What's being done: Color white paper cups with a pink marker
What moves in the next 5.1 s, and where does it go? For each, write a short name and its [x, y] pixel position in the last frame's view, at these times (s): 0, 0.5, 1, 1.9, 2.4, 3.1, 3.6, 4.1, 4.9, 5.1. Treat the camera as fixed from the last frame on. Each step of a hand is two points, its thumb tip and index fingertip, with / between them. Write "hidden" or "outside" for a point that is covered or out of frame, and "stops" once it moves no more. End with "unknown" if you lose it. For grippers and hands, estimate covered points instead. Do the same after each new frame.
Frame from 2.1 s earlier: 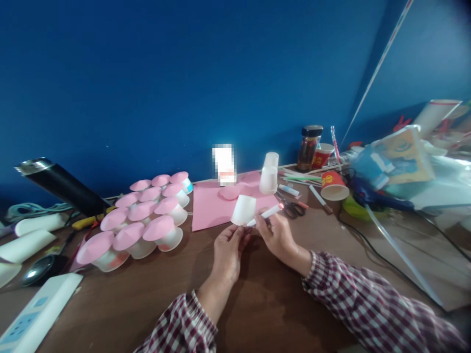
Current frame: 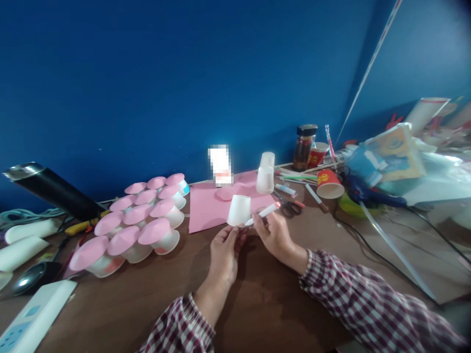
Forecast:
right hand: [255, 216]/[255, 221] [257, 213]/[256, 219] [255, 214]/[257, 223] [257, 215]/[256, 218] [257, 214]/[256, 218] [256, 214]/[256, 220] [258, 213]/[258, 218] [257, 212]/[262, 223] [259, 208]/[256, 201] [258, 207]/[256, 202]

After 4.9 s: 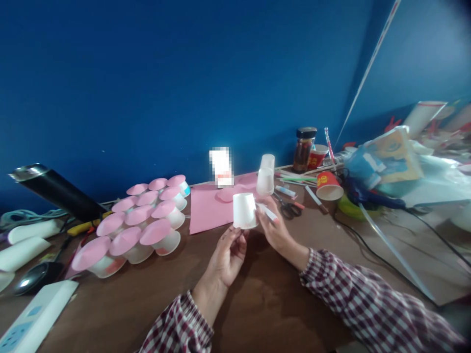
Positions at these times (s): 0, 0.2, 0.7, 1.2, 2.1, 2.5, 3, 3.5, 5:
white paper cup with pink coloring: [244, 210] [245, 210] [245, 209] [244, 209] [237, 221] [226, 219] stops
pink marker with white barrel: [268, 213] [268, 212] [269, 211] [267, 211] [266, 213] [262, 217] [260, 219] [259, 222] [258, 224]
left hand: [240, 230]/[236, 226] [240, 228]/[236, 226] [240, 226]/[240, 224] [240, 226]/[240, 225] [234, 227]/[237, 236] [228, 226]/[229, 230] [225, 229]/[226, 231] [231, 234]/[231, 232] [220, 238]/[219, 236]
right hand: [259, 209]/[256, 203] [258, 208]/[256, 203] [259, 209]/[261, 200] [256, 212]/[260, 201] [257, 213]/[258, 203] [257, 216]/[254, 209] [254, 217]/[250, 211] [253, 220]/[248, 213] [253, 227]/[247, 220]

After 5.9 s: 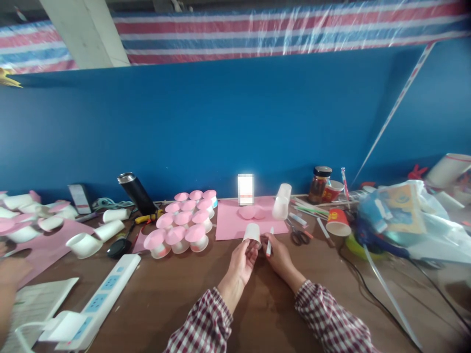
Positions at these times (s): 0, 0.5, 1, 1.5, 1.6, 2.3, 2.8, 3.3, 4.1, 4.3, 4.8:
white paper cup with pink coloring: [252, 234] [251, 233] [251, 228] [243, 223] [244, 224] [250, 224] stops
pink marker with white barrel: [269, 243] [269, 243] [274, 242] [277, 237] [275, 239] stops
left hand: [250, 240]/[251, 240] [249, 240]/[250, 240] [249, 238]/[249, 240] [243, 234]/[244, 234] [244, 235]/[245, 235] [249, 235]/[251, 237] stops
right hand: [264, 245]/[260, 238] [264, 246]/[260, 238] [270, 243]/[266, 231] [270, 232]/[267, 232] [267, 235]/[266, 234] stops

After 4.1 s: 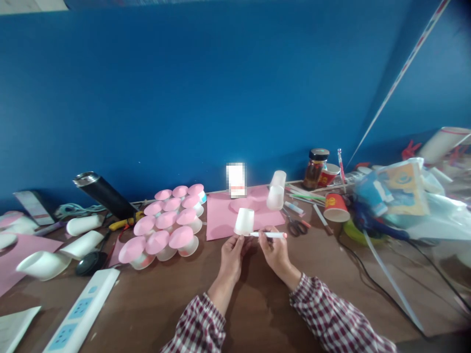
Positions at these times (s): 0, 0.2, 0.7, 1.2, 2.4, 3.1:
right hand: [261, 232]/[260, 235] [261, 231]/[260, 236] [262, 231]/[261, 234] [261, 230]/[260, 234] [264, 230]/[262, 232] [270, 226]/[264, 223]

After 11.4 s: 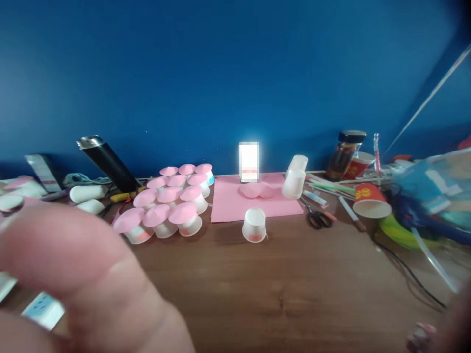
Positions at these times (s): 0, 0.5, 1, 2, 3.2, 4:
white paper cup with pink coloring: [255, 225] [255, 225] [255, 225] [247, 216] stops
pink marker with white barrel: hidden hidden [324, 195] [281, 215] stops

